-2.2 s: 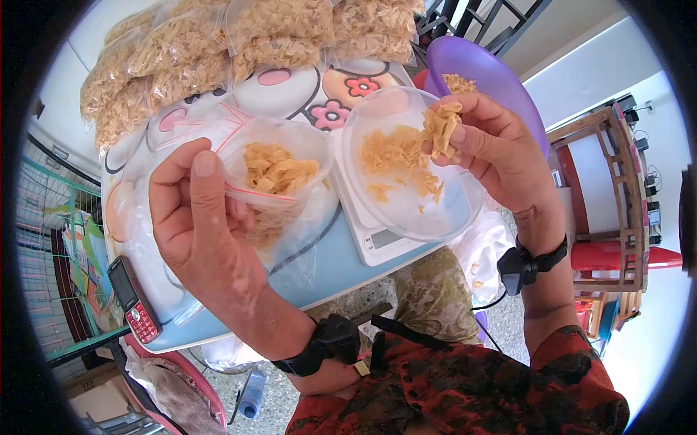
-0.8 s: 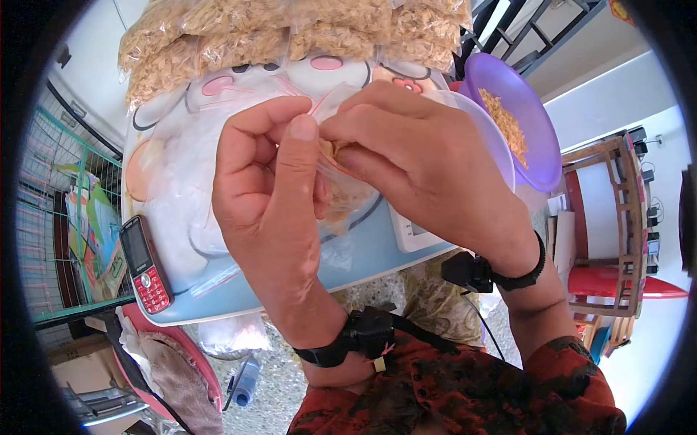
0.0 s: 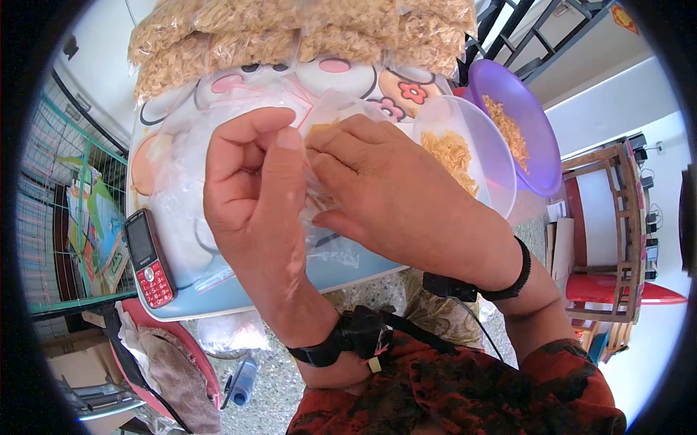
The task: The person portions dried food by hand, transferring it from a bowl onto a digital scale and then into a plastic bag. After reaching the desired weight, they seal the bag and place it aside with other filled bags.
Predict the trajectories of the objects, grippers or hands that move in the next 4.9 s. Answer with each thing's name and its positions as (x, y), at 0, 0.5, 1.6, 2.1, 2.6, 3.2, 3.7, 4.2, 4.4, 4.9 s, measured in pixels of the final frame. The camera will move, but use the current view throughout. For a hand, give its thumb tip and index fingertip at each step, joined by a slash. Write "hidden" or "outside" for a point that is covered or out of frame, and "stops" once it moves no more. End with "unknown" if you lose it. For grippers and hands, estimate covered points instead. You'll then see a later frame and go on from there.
clear zip bag with red seal strip: (327, 147) (338, 164) (356, 154) stops
clump of dried yellow food strips: hidden hidden hidden hidden hidden (450, 160) (454, 162) (483, 140) (481, 138) (458, 155)
left hand: (287, 129)/(277, 115) (272, 125)/(264, 112) (287, 115)/(282, 105) stops
right hand: (342, 214)/(325, 174) (486, 155)/(479, 130) (460, 179)/(459, 146) (460, 163)/(461, 147) (437, 164)/(441, 146) (464, 181)/(456, 139) (458, 164)/(453, 154) (497, 131)/(486, 124) (496, 129)/(484, 125) (463, 159)/(459, 140)

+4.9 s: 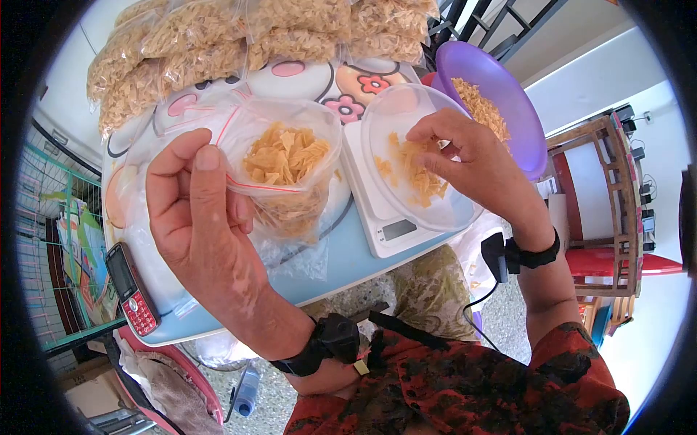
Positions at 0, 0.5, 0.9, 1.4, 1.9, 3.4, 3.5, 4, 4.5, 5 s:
clear zip bag with red seal strip: (285, 172) (282, 174) (283, 172) (287, 170) (286, 171) (261, 195) (258, 202) (246, 197) (236, 189) (240, 199)
clump of dried yellow food strips: (419, 151) (410, 153) (403, 156) (401, 156) (417, 135) (245, 160) (250, 164) (232, 161) (227, 162) hidden
left hand: (203, 150)/(200, 137) (202, 149)/(195, 135) (202, 150)/(198, 137) (204, 148)/(200, 135) (205, 150)/(200, 136) (204, 152)/(201, 136) (204, 154)/(202, 137) (187, 165)/(188, 149) (178, 166)/(175, 153) (184, 158)/(183, 139)
right hand: (425, 155)/(420, 134) (406, 173)/(412, 129) (397, 168)/(399, 146) (416, 182)/(399, 155) (422, 149)/(414, 135) (278, 163)/(249, 143) (279, 178)/(262, 155) (301, 177)/(251, 165) (315, 163)/(254, 153) (309, 212)/(274, 183)

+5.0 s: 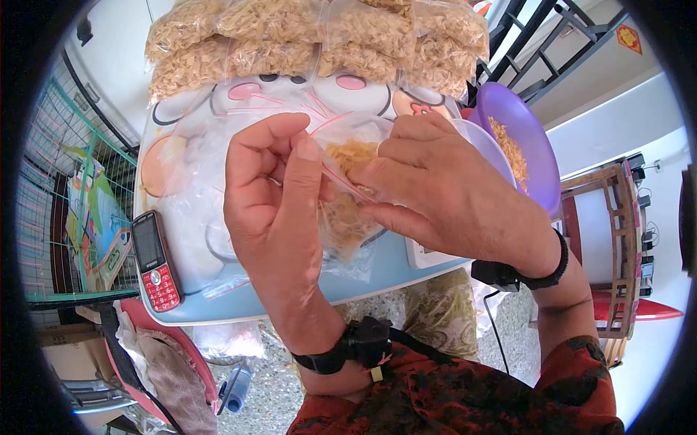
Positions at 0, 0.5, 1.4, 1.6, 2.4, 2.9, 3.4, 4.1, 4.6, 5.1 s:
clear zip bag with red seal strip: (346, 187) (349, 179) (361, 179) (374, 191) (446, 305) (407, 289) (384, 223) (407, 206) (425, 206) (428, 210)
left hand: (300, 137)/(296, 119) (302, 138)/(294, 120) (309, 140)/(303, 123) (304, 150)/(297, 132) (452, 257)/(436, 196) (357, 258)/(311, 225) (354, 204)/(327, 218) (389, 151)/(370, 153) (411, 154)/(390, 153) (415, 162)/(393, 160)
right hand: (390, 212)/(371, 181) (397, 217)/(380, 190) (410, 226)/(391, 201) (469, 274)/(473, 260) (533, 328)/(539, 298) (445, 226)/(428, 211) (428, 206)/(428, 172) (543, 207)/(533, 199) (487, 205)/(478, 201) (485, 197)/(475, 183)

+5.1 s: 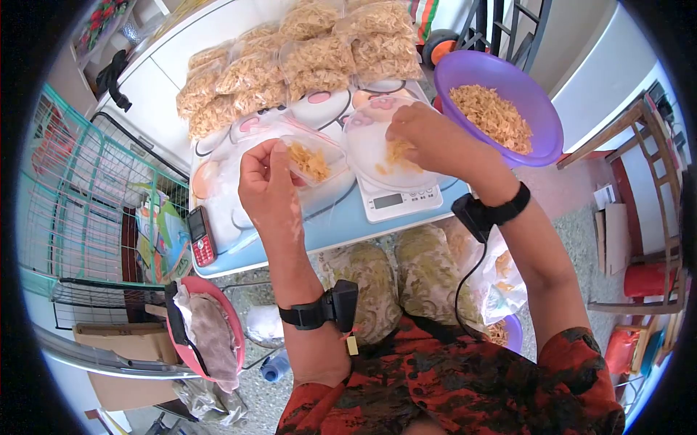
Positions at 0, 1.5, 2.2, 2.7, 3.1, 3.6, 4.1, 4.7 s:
clear zip bag with red seal strip: (311, 165) (316, 167) (325, 167) (317, 178) (307, 184) (298, 169) (308, 167) (309, 169)
pinch of dried yellow food strips: (397, 151) (383, 160) (385, 120) (286, 170) hidden hidden hidden hidden
left hand: (279, 141)/(280, 143) (280, 148)/(282, 145) (297, 149)/(298, 148) (286, 143)/(291, 145) (273, 146)/(279, 148) (257, 151)/(265, 155) (270, 148)/(277, 153) (272, 149)/(278, 151)
right hand: (408, 151)/(395, 142) (399, 155)/(394, 150) (401, 108)/(394, 104) (320, 156)/(320, 146) (301, 160)/(302, 160) (377, 130)/(364, 120) (406, 148)/(399, 147) (415, 133)/(403, 131)

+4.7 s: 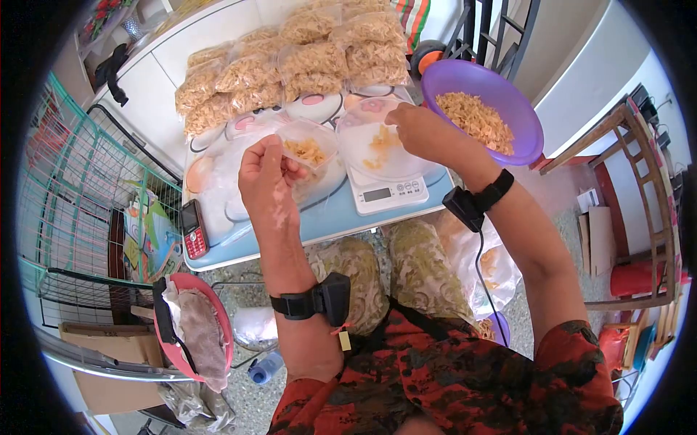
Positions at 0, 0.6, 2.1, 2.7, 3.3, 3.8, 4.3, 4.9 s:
pinch of dried yellow food scraps: (382, 145) (377, 148) (369, 152) (367, 149) (370, 139) (372, 129) (290, 130) hidden
right hand: (403, 131)/(392, 130) (380, 156)/(379, 137) (382, 154)/(377, 147) (368, 154)/(371, 135) (376, 150)/(377, 149) (375, 133)/(373, 129) (316, 125)/(312, 121) (306, 138)/(302, 134)

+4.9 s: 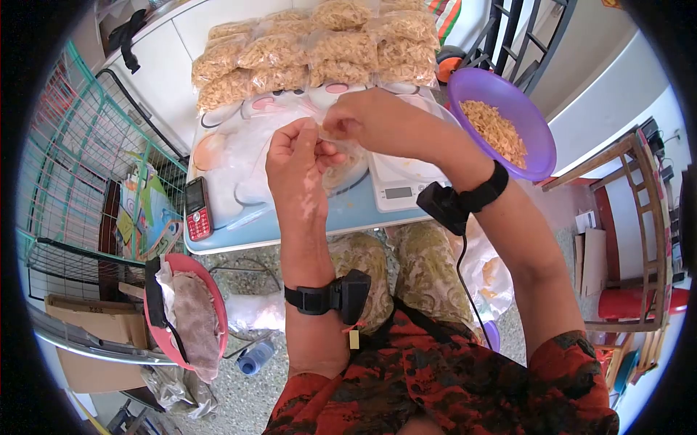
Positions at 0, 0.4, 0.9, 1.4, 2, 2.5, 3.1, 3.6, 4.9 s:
clear zip bag with red seal strip: (342, 158) (344, 143) (347, 142) (345, 143) (345, 144) (336, 150) (312, 150) (311, 158) (309, 180)
left hand: (307, 121)/(311, 123) (309, 121)/(311, 121) (313, 119)/(314, 121) (311, 121)/(313, 121) (311, 124)/(312, 125) (299, 129)/(304, 131) (278, 130)/(283, 132) (292, 137)/(300, 134) (274, 153)/(269, 157)
right hand: (343, 125)/(338, 121) (422, 151)/(419, 132) (423, 137)/(421, 133) (421, 148)/(415, 137) (414, 141)/(418, 139) (366, 132)/(345, 121) (347, 143)/(334, 132) (324, 143)/(325, 137) (313, 173)/(320, 96)

